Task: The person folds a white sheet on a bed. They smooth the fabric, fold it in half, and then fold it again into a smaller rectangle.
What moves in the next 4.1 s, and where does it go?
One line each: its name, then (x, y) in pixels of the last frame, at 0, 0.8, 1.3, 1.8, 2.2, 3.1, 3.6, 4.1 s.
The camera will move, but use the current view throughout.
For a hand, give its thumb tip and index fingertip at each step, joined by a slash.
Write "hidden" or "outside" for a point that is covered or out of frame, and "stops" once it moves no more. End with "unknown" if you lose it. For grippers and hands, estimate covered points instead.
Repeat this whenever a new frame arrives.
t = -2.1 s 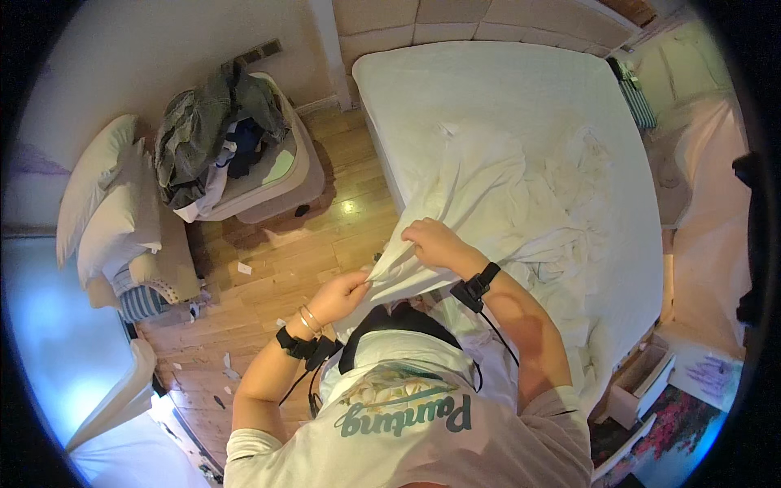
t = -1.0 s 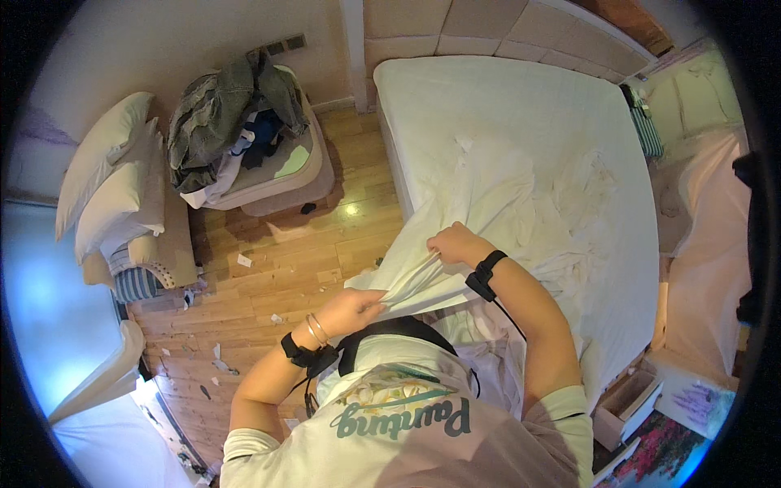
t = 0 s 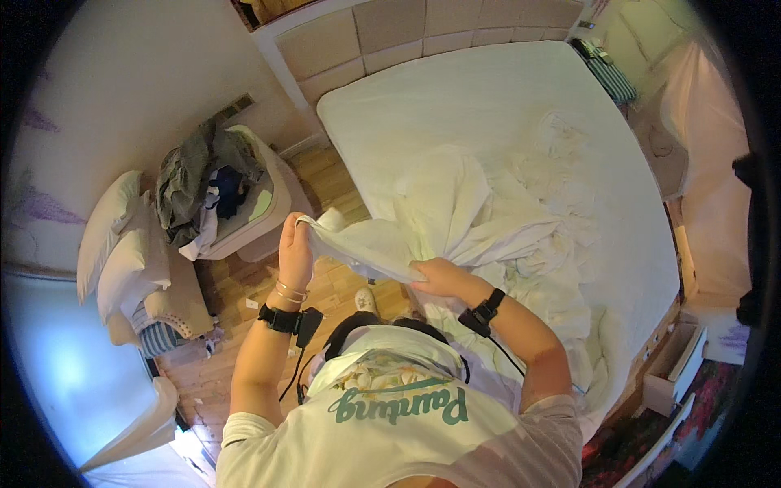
large white sheet: (476, 238) (499, 202) (486, 234) (480, 219) (451, 162) (471, 201) (452, 152) (447, 155)
left hand: (304, 223)/(311, 224) (356, 153)/(359, 157) (390, 233)/(380, 230) (396, 191)/(395, 189) (361, 105)/(362, 103) (398, 142)/(403, 152) (360, 64)/(363, 69) (336, 74)/(335, 72)
right hand: (415, 287)/(415, 276) (593, 82)/(606, 70) (489, 229)/(491, 225) (517, 165)/(523, 159) (449, 98)/(466, 83) (417, 210)/(429, 207) (385, 138)/(395, 133) (394, 162)/(395, 159)

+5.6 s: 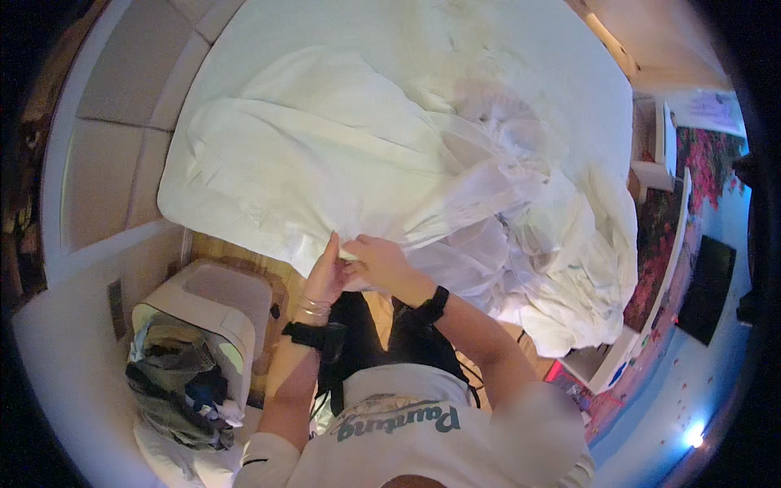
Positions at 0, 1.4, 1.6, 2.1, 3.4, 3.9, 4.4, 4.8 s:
large white sheet: (415, 195) (543, 257) (558, 236) (569, 265) (629, 326) (589, 310) (592, 344) (602, 322)
left hand: (324, 234)/(335, 244) (370, 66)/(417, 62) (526, 198)/(541, 207) (546, 153)/(566, 136) (629, 301)/(637, 281) (581, 330)/(578, 318) (590, 376)/(602, 361) (611, 366)/(618, 352)
right hand: (359, 260)/(353, 245) (598, 237)/(611, 228) (569, 261)/(578, 239) (584, 238)/(590, 226) (678, 289)/(682, 290) (579, 349)/(586, 341) (594, 325)/(602, 316) (594, 297)/(607, 278)

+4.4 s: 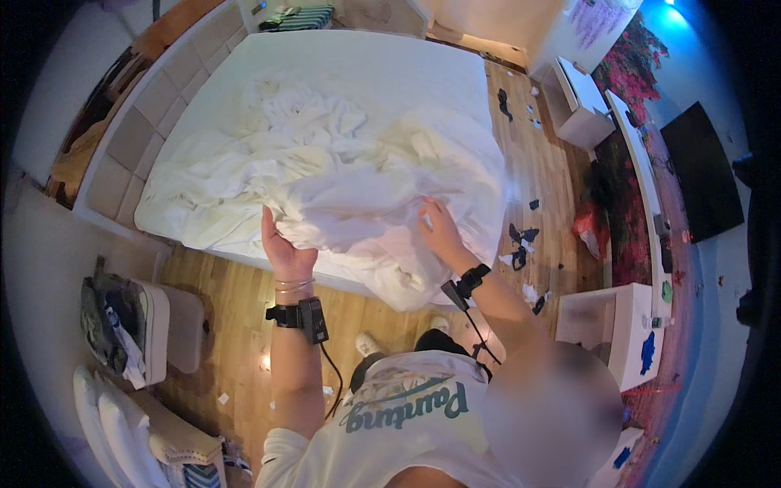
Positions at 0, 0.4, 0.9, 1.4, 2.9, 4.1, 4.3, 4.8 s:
large white sheet: (348, 213) (401, 206) (411, 193) (414, 154) (398, 176) (416, 198) (408, 191) (410, 198)
left hand: (278, 207)/(299, 190) (364, 213)/(386, 199) (389, 232)/(392, 228) (439, 176)/(444, 174) (438, 220)/(417, 227) (430, 260)/(426, 255) (472, 222)/(460, 219) (451, 234)/(438, 225)
right hand: (415, 226)/(416, 209) (442, 216)/(454, 190) (460, 162)/(451, 161) (505, 105)/(506, 105) (471, 167)/(456, 161) (478, 189)/(466, 175) (469, 214)/(455, 210) (495, 103)/(486, 105)

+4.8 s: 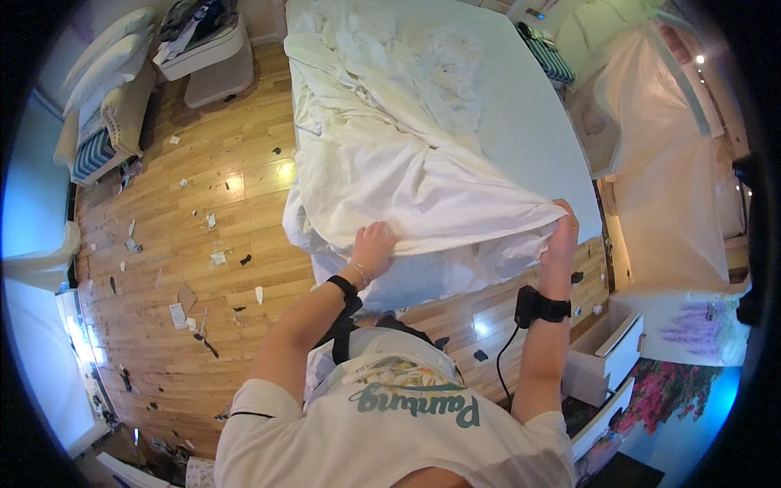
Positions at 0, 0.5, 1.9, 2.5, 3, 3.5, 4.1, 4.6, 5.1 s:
large white sheet: (397, 177) (416, 176) (390, 232) (425, 218) (433, 204) (399, 197) (386, 178) (394, 195) (381, 213)
left hand: (389, 251)/(392, 233) (368, 173)/(359, 151) (343, 313)/(329, 301) (422, 321)/(425, 296) (388, 220)/(383, 190) (343, 241)/(329, 214) (433, 209)/(417, 182) (366, 288)/(357, 288) (340, 298)/(347, 297)
right hand: (548, 215)/(539, 205) (513, 226)/(511, 211) (523, 268)/(517, 257) (554, 258)/(567, 235) (436, 300)/(443, 278) (435, 296)/(433, 283) (459, 304)/(458, 296) (428, 323)/(426, 321) (385, 333)/(382, 325)

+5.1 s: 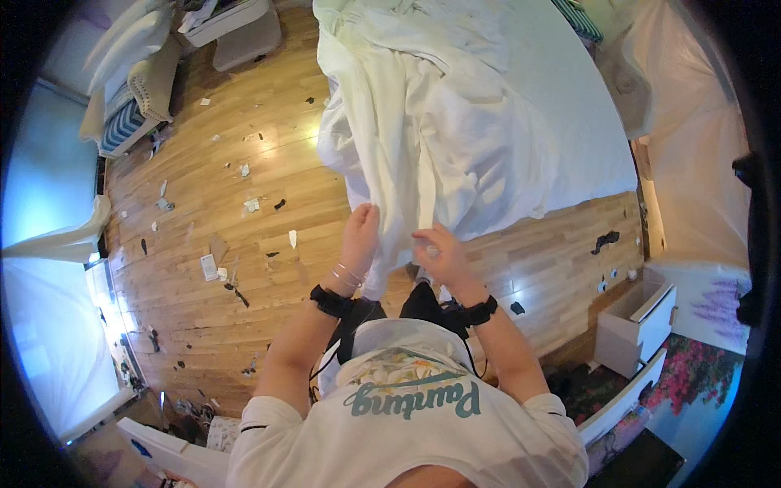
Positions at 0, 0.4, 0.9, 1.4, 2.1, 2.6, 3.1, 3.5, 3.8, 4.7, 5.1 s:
large white sheet: (415, 122) (417, 123) (436, 134) (455, 197) (461, 200) (422, 201) (428, 183) (444, 180) (443, 186) (429, 177) (426, 188)
left hand: (375, 209)/(382, 210) (403, 236)/(403, 222) (407, 275)/(404, 274) (424, 315)/(423, 322) (423, 330)/(433, 324) (385, 325)/(396, 322) (407, 284)/(393, 266) (404, 239)/(395, 224) (411, 249)/(406, 252) (383, 251)/(382, 247) (371, 227)/(365, 220)
right hand: (421, 246)/(419, 237) (415, 235)/(421, 237) (454, 236)/(449, 225) (444, 317)/(437, 296) (432, 340)/(439, 326) (397, 347)/(394, 338) (405, 361)/(397, 353) (411, 367)/(407, 360) (409, 364)/(406, 359) (412, 356)/(409, 352) (418, 353)/(425, 351)

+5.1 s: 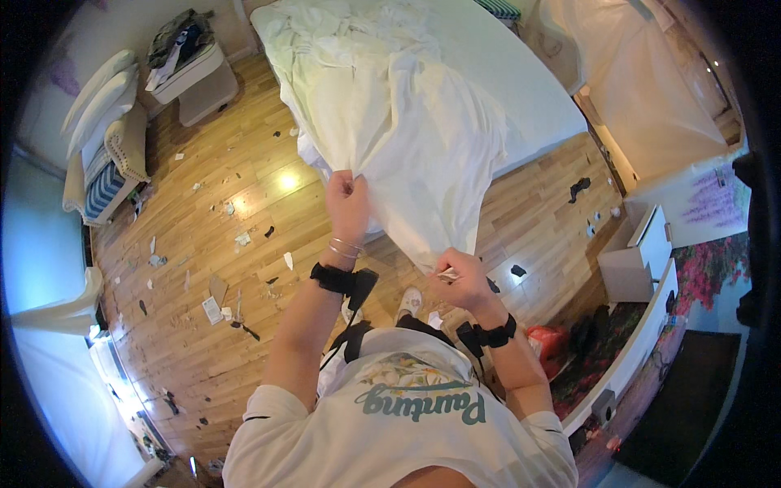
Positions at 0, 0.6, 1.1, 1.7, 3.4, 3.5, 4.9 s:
large white sheet: (397, 128) (392, 129) (373, 108) (372, 90) (374, 86) (375, 87) (383, 82)
left hand: (362, 179)/(355, 177) (373, 192)/(370, 195) (388, 185)/(380, 191) (384, 165)/(375, 167) (355, 112)/(355, 106) (356, 115)/(356, 110) (366, 149)/(376, 150)
right hand: (435, 275)/(440, 270) (440, 277)/(440, 268) (386, 215)/(397, 186) (401, 196)/(396, 189) (385, 209)/(384, 194) (386, 207)/(385, 193) (391, 200)/(393, 189)

